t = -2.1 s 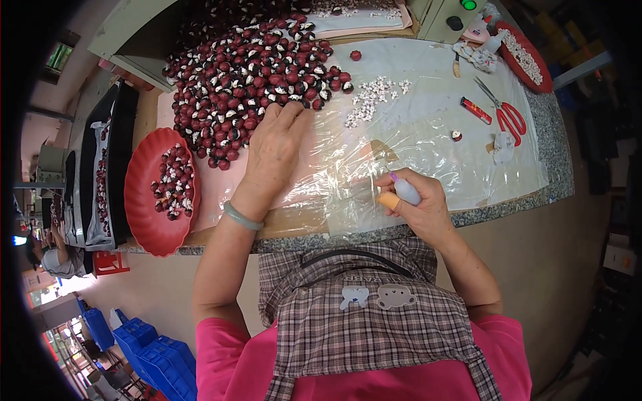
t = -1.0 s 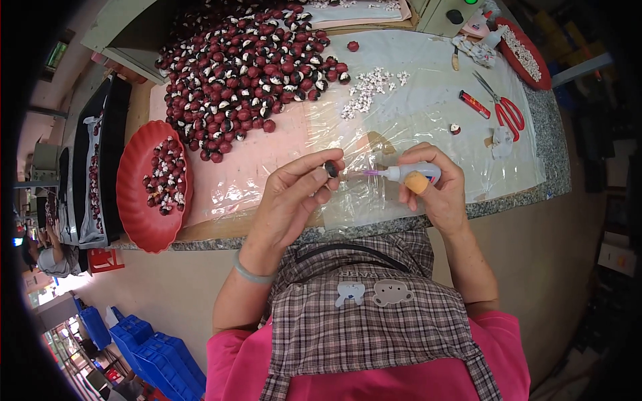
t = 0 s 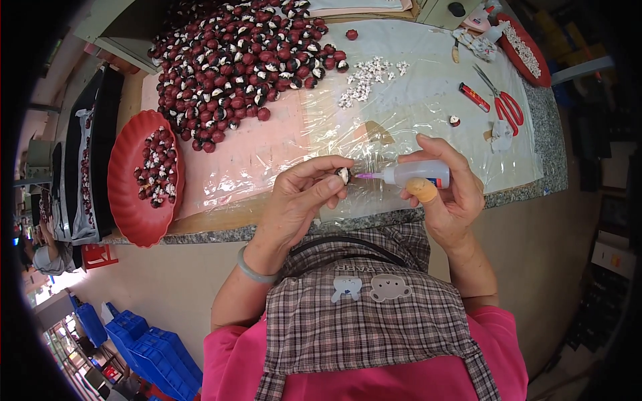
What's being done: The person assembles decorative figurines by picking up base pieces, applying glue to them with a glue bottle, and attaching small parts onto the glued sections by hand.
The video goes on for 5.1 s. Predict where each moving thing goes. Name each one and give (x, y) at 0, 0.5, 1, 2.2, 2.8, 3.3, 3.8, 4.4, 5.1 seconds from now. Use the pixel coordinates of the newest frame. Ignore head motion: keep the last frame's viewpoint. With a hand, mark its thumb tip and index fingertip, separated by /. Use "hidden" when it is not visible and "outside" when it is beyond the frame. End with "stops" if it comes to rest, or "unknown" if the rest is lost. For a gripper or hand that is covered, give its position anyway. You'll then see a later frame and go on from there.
glue bottle with purple nozzle: (416, 175) (416, 177) (412, 140) (433, 66) (416, 145) (414, 155) (400, 179) (384, 187) (464, 130)
maroon figurine with black and white head: (343, 175) (349, 176) (324, 169) (328, 165) (345, 168) (344, 171) (348, 177) (342, 181) (333, 166)
maroon figurine with white face: (454, 120) (454, 120) (454, 120) (454, 120) (454, 120) (454, 120) (454, 120) (454, 120) (448, 135)
tiny white decorative part: hidden hidden hidden (403, 75) (377, 153) (371, 161) (356, 177) (347, 181) (339, 166)
left hand: (337, 180)/(348, 162) (345, 179)/(355, 162) (321, 172)/(327, 152) (324, 173)/(331, 152) (343, 174)/(352, 150) (341, 174)/(352, 157) (345, 180)/(356, 165) (343, 188)/(351, 169) (334, 169)/(337, 149)
right hand: (413, 179)/(422, 135) (403, 187)/(419, 142) (403, 152)/(408, 126) (412, 79)/(415, 77) (393, 154)/(390, 153) (383, 162)/(378, 154) (368, 184)/(366, 171) (360, 190)/(356, 177) (457, 131)/(457, 112)

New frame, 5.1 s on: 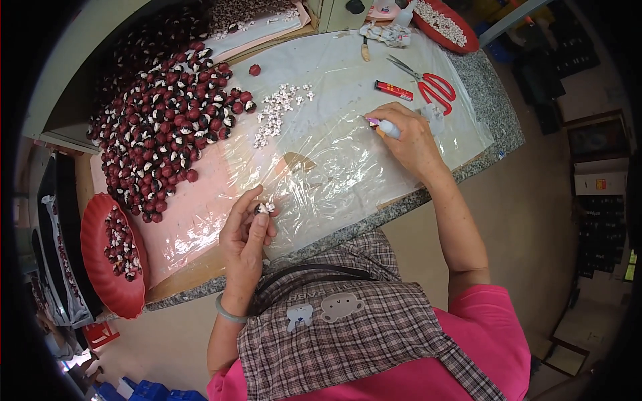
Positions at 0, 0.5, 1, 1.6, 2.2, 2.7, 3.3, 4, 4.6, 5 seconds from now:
glue bottle with purple nozzle: (388, 128) (395, 164) (368, 197) (333, 208) (336, 209) (339, 206) (341, 220) (335, 215) (347, 192) (389, 123)
maroon figurine with black and white head: (263, 209) (212, 214) hidden hidden hidden hidden hidden hidden hidden hidden
maroon figurine with white face: (365, 143) (358, 160) (325, 199) (287, 218) (288, 218) (290, 221) (290, 223) (288, 223) (307, 194) (370, 122)
tiny white decorative part: (268, 207) (216, 211) hidden hidden hidden hidden hidden hidden hidden hidden
left hand: (263, 212)/(263, 191) (209, 216)/(214, 201) (127, 237)/(120, 220) (279, 221)/(281, 207) (275, 220)/(286, 203) (278, 223)/(294, 208) (292, 229)/(293, 209) (289, 226)/(283, 212) (279, 219)/(273, 201) (193, 186)/(190, 170)
right hand: (382, 132)/(376, 113) (361, 172)/(354, 133) (327, 208)/(321, 170) (298, 226)/(290, 202) (306, 218)/(297, 208) (306, 219)/(300, 209) (307, 223)/(302, 215) (302, 225)/(293, 207) (318, 196)/(318, 184) (379, 124)/(382, 114)

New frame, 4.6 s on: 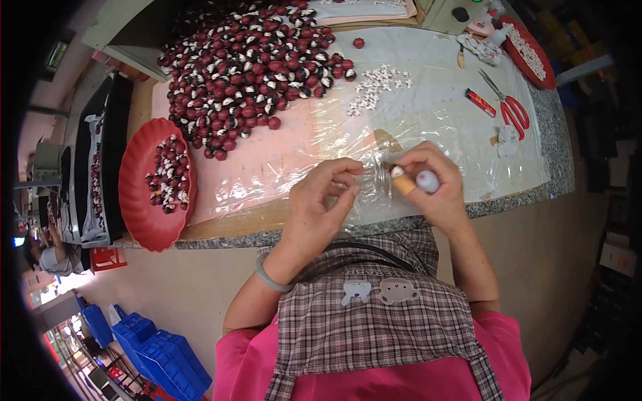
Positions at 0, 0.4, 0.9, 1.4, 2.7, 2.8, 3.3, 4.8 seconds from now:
glue bottle with purple nozzle: (427, 181) (471, 131) (449, 160) (413, 180) (423, 188) (423, 187) (440, 164) (418, 157)
maroon figurine with white face: (395, 171) (456, 124) (461, 116) stops
maroon figurine with black and white head: (274, 122) (273, 124) (314, 149) (342, 175) (354, 185) (354, 185) (341, 178) (348, 173)
left hand: (356, 189)/(356, 170) (271, 134)/(274, 117) (303, 151)/(312, 133) (332, 180)/(343, 159) (344, 186)/(354, 171) (345, 186)/(355, 171) (331, 180)/(340, 164) (342, 178)/(350, 160)
right hand: (398, 177)/(402, 166) (462, 129)/(466, 121) (431, 166)/(435, 142) (407, 188)/(403, 162) (417, 193)/(430, 151) (408, 198)/(426, 154) (433, 172)/(445, 148) (388, 166)/(388, 163)

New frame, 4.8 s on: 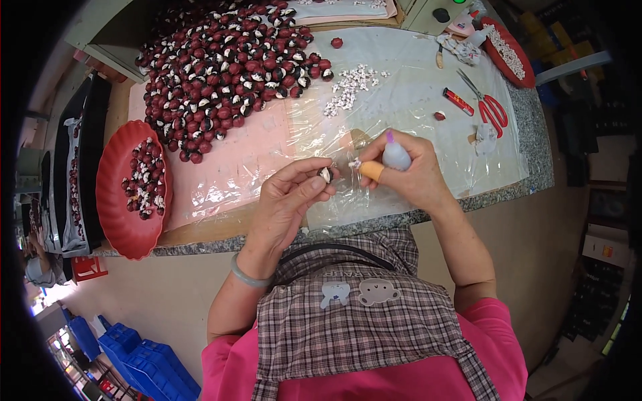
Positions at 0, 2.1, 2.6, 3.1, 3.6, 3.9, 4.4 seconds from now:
glue bottle with purple nozzle: (396, 156) (411, 168) (411, 155) (406, 163) (401, 168) (398, 169) (415, 106)
maroon figurine with black and white head: hidden hidden (319, 161) (326, 168) (328, 171) (329, 171) (317, 171)
left hand: (318, 179)/(327, 161) (316, 96)/(320, 84) (309, 158)/(323, 143) (319, 174)/(325, 154) (320, 176)/(328, 157) (322, 175)/(329, 157) (309, 175)/(317, 157)
right hand: (365, 166)/(366, 163) (388, 174)/(396, 144) (401, 160)/(400, 136) (397, 170)/(407, 126) (387, 175)/(402, 131) (385, 177)/(399, 133) (406, 113)/(410, 97)

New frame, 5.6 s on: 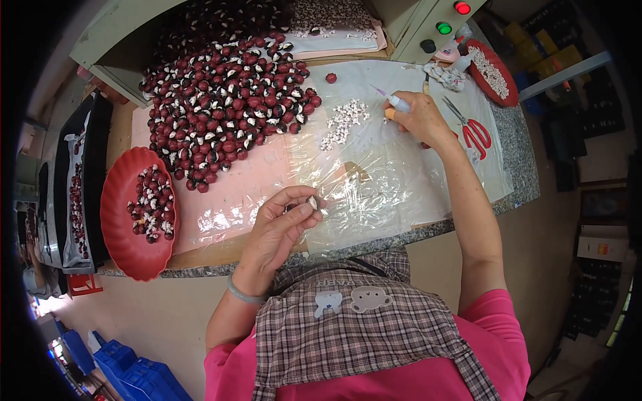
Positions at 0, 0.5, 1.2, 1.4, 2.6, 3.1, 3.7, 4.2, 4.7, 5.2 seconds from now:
glue bottle with purple nozzle: (399, 104) (399, 128) (363, 199) (363, 202) (385, 190) (398, 178) (398, 193) (394, 196) (411, 155) (382, 114)
maroon figurine with black and white head: (313, 203) (317, 199) (325, 208) (327, 210) hidden hidden hidden hidden hidden hidden
maroon figurine with black and white head: hidden hidden hidden hidden (308, 170) (322, 194) (326, 199) (329, 200) (316, 196) (311, 192)
tiny white decorative part: (385, 119) (376, 137) (329, 206) (330, 208) hidden hidden hidden hidden hidden hidden
left hand: (306, 206)/(313, 189) (313, 202)/(321, 186) (325, 215)/(329, 194) (323, 211)/(334, 194) (299, 169)/(312, 164) (315, 195)/(326, 181) (322, 201)/(330, 186) (323, 202)/(331, 188) (313, 198)/(320, 183) (306, 194)/(315, 181)
right hand: (391, 115)/(393, 111) (381, 140)/(383, 136) (337, 209)/(338, 203) (335, 211)/(338, 206) (377, 197)/(378, 177) (389, 185)/(393, 157) (396, 197)/(403, 157) (382, 205)/(395, 166) (406, 165)/(409, 136) (374, 117)/(374, 109)

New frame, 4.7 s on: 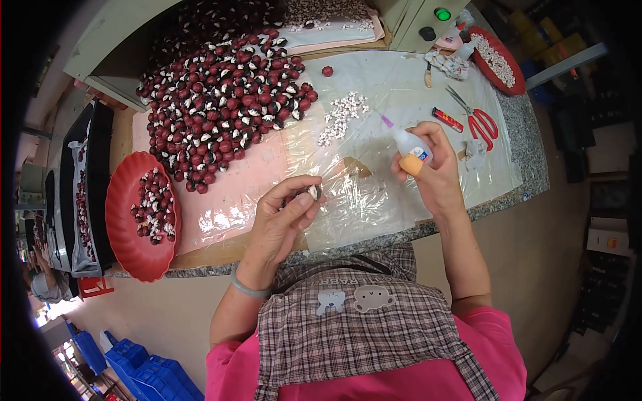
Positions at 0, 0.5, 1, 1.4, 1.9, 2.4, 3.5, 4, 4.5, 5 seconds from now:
glue bottle with purple nozzle: (412, 146) (383, 104) (391, 108) (391, 159) (377, 190) (365, 199) (398, 188) (396, 181) (402, 188) (396, 194)
maroon figurine with black and white head: (314, 192) (309, 188) (312, 191) (322, 188) (328, 197) (324, 201) hidden hidden hidden hidden
maroon figurine with black and white head: hidden hidden hidden hidden hidden hidden hidden (318, 192) (329, 198) (330, 199)
tiny white decorative part: hidden hidden (368, 115) (354, 170) (336, 196) (329, 199) hidden hidden hidden hidden
left hand: (310, 195)/(317, 179) (304, 191)/(313, 177) (308, 196)/(317, 182) (320, 194)/(324, 176) (329, 205)/(333, 187) (326, 207)/(329, 190) (302, 125)/(313, 106) (311, 193)/(320, 175) (325, 205)/(328, 185) (327, 206)/(330, 185)
right hand: (406, 158)/(410, 127) (375, 109)/(374, 100) (373, 116)/(373, 113) (363, 172)/(358, 161) (355, 204)/(345, 190) (339, 208)/(341, 195) (372, 194)/(370, 175) (386, 187)/(380, 167) (394, 194)/(402, 150) (385, 201)/(394, 158)

